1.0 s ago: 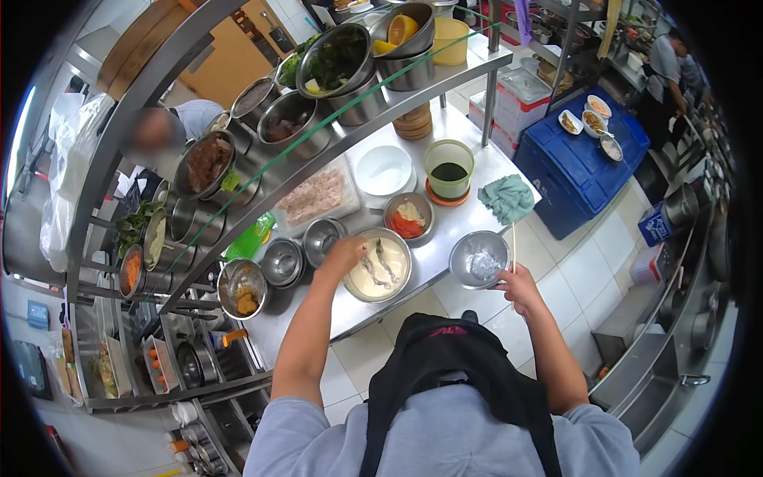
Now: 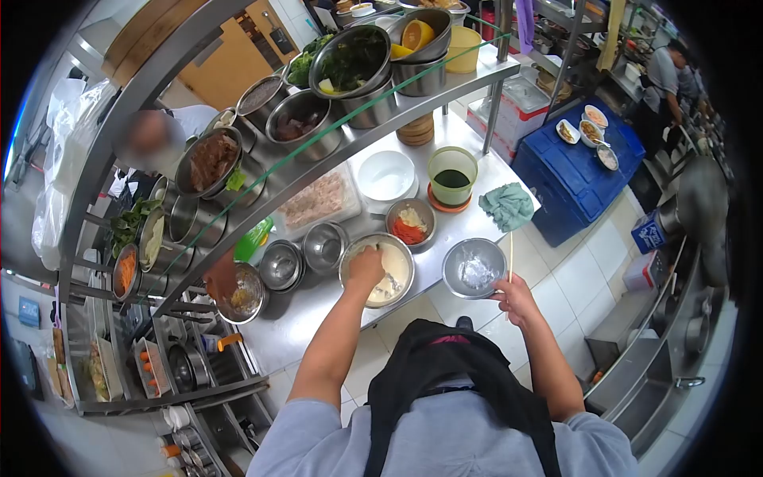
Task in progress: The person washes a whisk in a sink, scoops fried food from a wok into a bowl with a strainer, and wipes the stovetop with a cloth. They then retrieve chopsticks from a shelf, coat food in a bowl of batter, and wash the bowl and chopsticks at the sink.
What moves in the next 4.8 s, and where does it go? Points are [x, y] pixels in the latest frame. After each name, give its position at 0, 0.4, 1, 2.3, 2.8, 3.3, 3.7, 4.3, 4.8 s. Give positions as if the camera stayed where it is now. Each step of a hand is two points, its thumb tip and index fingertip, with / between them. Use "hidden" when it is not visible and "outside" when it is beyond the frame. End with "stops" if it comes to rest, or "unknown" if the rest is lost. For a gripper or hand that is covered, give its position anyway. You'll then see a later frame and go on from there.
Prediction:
small steel bowl: [475, 267] [486, 278] [499, 288] [615, 304] [659, 363] [661, 394] [660, 395] [660, 390] [660, 381]
wooden chopsticks: [510, 262] [520, 283] [533, 294] hidden [655, 385] [656, 410] [654, 410] [658, 409] [662, 389]
left hand: [378, 257]/[378, 251] [370, 273]/[379, 266] [381, 285]/[393, 282] [372, 240]/[380, 241] [679, 287]/[677, 286] [681, 383]/[684, 385] [673, 386]/[671, 391] [662, 389]/[659, 395] [662, 387]/[661, 388]
right hand: [495, 280]/[499, 278] [504, 295]/[509, 293] [516, 306]/[518, 302] [619, 321]/[617, 320] [654, 376]/[653, 378] [659, 400]/[655, 402] [658, 401]/[654, 402] [658, 399]/[657, 401] [667, 382]/[659, 386]

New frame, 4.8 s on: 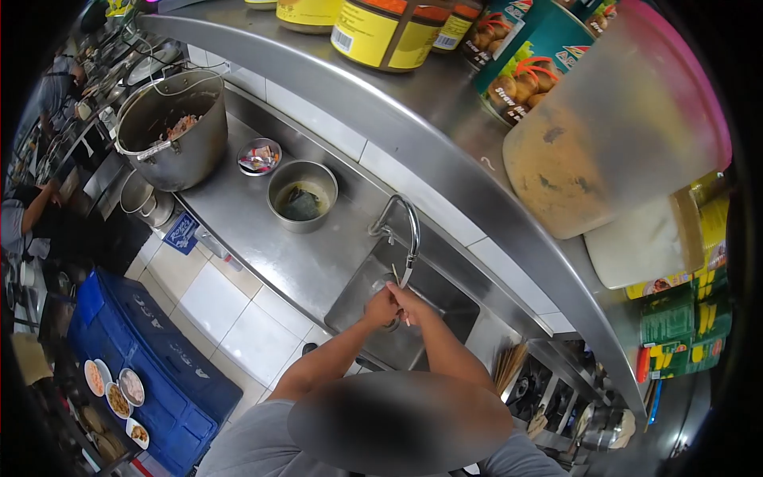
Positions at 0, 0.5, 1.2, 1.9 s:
small steel bowl: [386, 298] [397, 304] [393, 318] [449, 304]
wooden chopsticks: [398, 286] [420, 297] [437, 300] [457, 305]
left hand: [398, 297]/[397, 288] [407, 341]/[414, 312] [413, 308]/[408, 300] [395, 291]/[398, 288]
right hand: [389, 285]/[391, 287] [413, 310]/[410, 300] [409, 323]/[406, 322] [459, 322]/[470, 293]

